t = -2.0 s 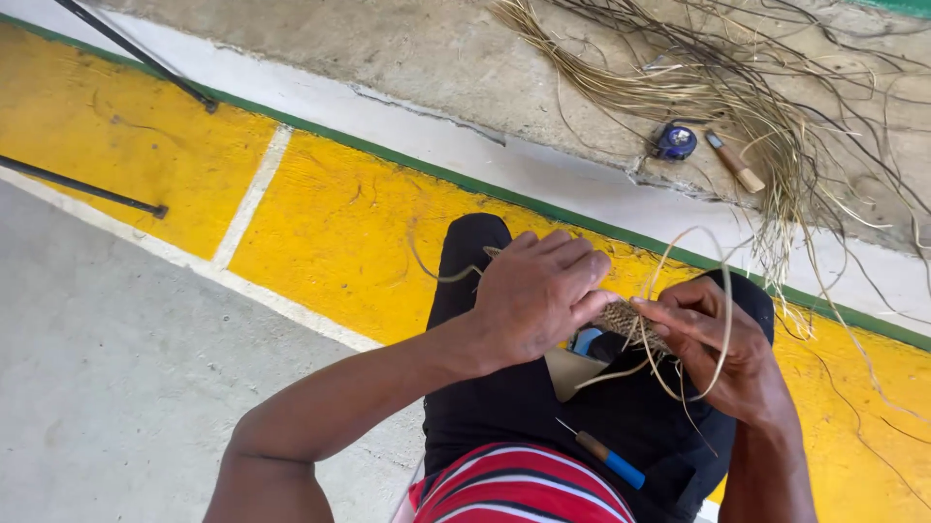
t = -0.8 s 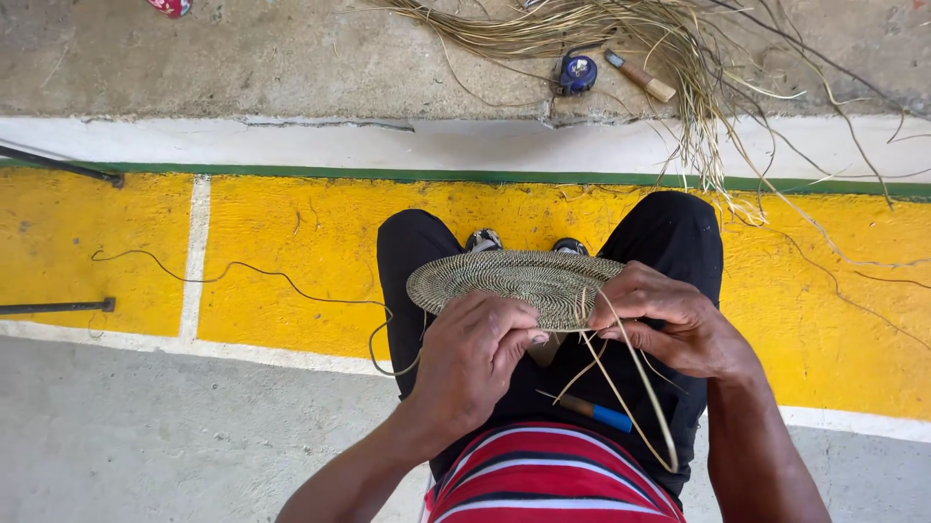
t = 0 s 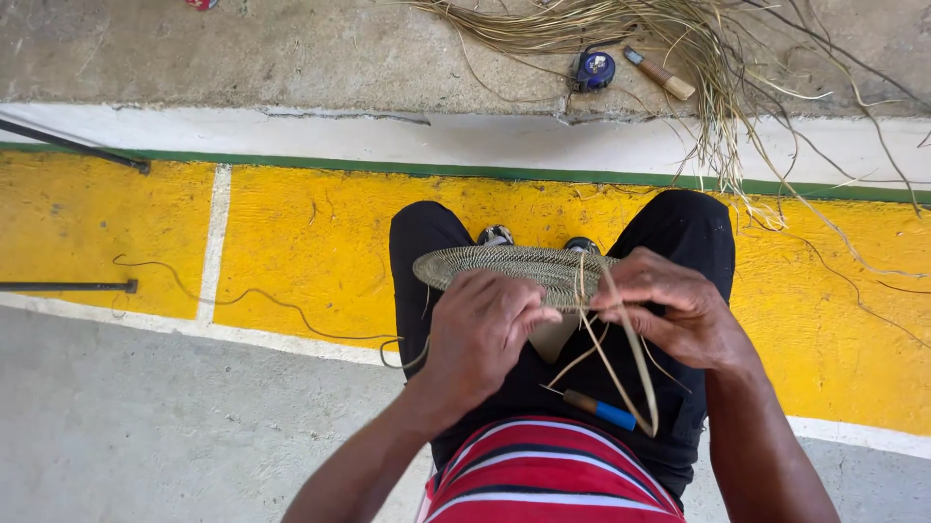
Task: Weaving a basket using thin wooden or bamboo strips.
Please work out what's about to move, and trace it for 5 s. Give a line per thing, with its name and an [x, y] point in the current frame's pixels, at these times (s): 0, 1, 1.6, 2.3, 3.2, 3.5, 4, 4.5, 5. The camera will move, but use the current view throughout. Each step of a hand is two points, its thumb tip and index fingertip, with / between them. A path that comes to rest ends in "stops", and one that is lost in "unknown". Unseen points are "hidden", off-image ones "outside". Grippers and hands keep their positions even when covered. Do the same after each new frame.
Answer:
oval woven basket base: [527, 276] [535, 237] [536, 235] [532, 231] [536, 227] [532, 224] [534, 227] stops
pale weaving strip: [636, 356] [722, 217] [649, 160] [697, 206] [689, 197] [686, 194] [692, 211] [722, 249] [715, 241]
long dark weaving strip: [269, 298] [253, 272] [241, 263] [237, 252] [247, 268] [253, 252] stops
left hand: [557, 317]/[537, 302] [578, 194]/[578, 192] [579, 218]/[588, 203] [579, 215]/[595, 197] [565, 207]/[597, 183] [564, 198]/[598, 175] [570, 200]/[601, 178] [568, 205]/[600, 176] [574, 196]/[597, 172]
right hand: [608, 321]/[600, 306] [620, 145]/[623, 135] [624, 186]/[614, 178] [648, 133]/[637, 141] [912, 171]/[874, 173] [629, 210]/[646, 202] [616, 205]/[629, 198] [604, 208]/[612, 199] [627, 207]/[638, 200]

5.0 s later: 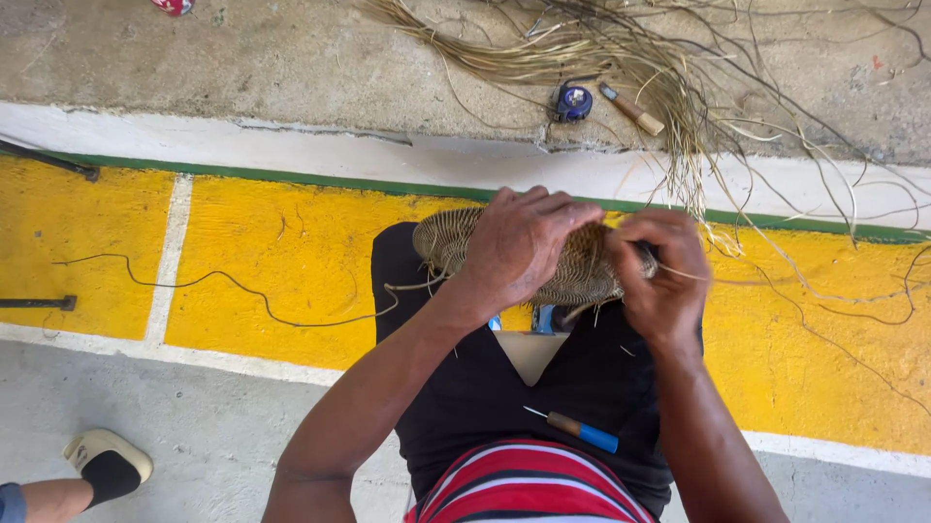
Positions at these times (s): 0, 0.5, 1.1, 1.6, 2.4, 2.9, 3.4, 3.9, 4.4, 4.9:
oval woven basket base: [535, 257] [540, 259] [552, 258] [546, 258] [548, 254] [548, 250] [550, 253] [553, 260] [554, 254] [559, 245]
blue-handled awl: [577, 429] [570, 429] [634, 299] [629, 290] [621, 281] [621, 276] [622, 278] [621, 288] [613, 284] [606, 286]
pale weaving strip: [706, 279] [611, 171] [620, 187] [612, 180] [630, 161] [630, 164] [627, 166] [635, 172] [637, 167] [625, 163]
long dark weaving strip: [237, 283] [246, 283] [268, 272] [266, 270] [254, 278] [253, 267] [249, 275] [249, 277] [245, 274] [239, 296]
left hand: [569, 232]/[592, 209] [591, 235]/[572, 218] [572, 256]/[578, 235] [574, 264]/[575, 243] [579, 261]/[574, 240] [577, 261]/[571, 243] [576, 258]/[570, 242] [575, 263]/[567, 249] [570, 260]/[560, 243] [571, 257]/[564, 239]
right hand: [621, 244]/[633, 238] [577, 438]/[575, 408] [609, 311]/[608, 268] [600, 309]/[603, 271] [604, 302]/[598, 264] [599, 300]/[597, 259] stops

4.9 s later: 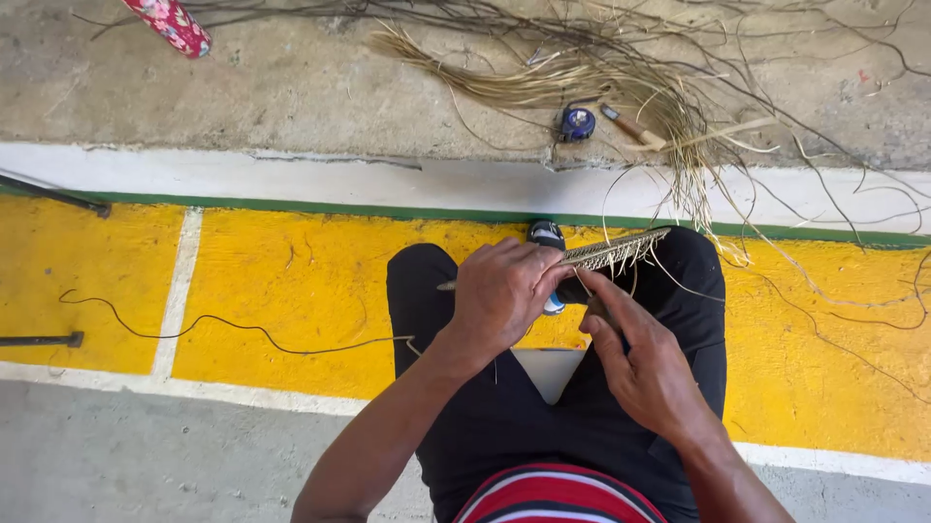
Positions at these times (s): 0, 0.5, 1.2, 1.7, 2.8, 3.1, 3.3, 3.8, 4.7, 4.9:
oval woven basket base: [556, 263] [552, 273] [560, 282] [560, 279] [557, 279] [554, 282] [554, 279] [559, 279] stops
long dark weaving strip: [240, 325] [244, 312] [239, 329] [270, 349] [275, 370] [284, 366] [277, 370] [286, 364] stops
left hand: [568, 274]/[560, 257] [558, 285]/[555, 262] [533, 303]/[511, 262] [579, 295]/[568, 275] [583, 282]/[573, 268] [574, 283]/[567, 267] [571, 286]/[567, 269] [571, 285]/[562, 261] stops
right hand: [593, 319]/[592, 269] [578, 318]/[581, 274] [605, 317]/[606, 277] [612, 330]/[599, 294] [599, 322]/[598, 285] [595, 323]/[597, 283] [592, 323]/[591, 284] stops

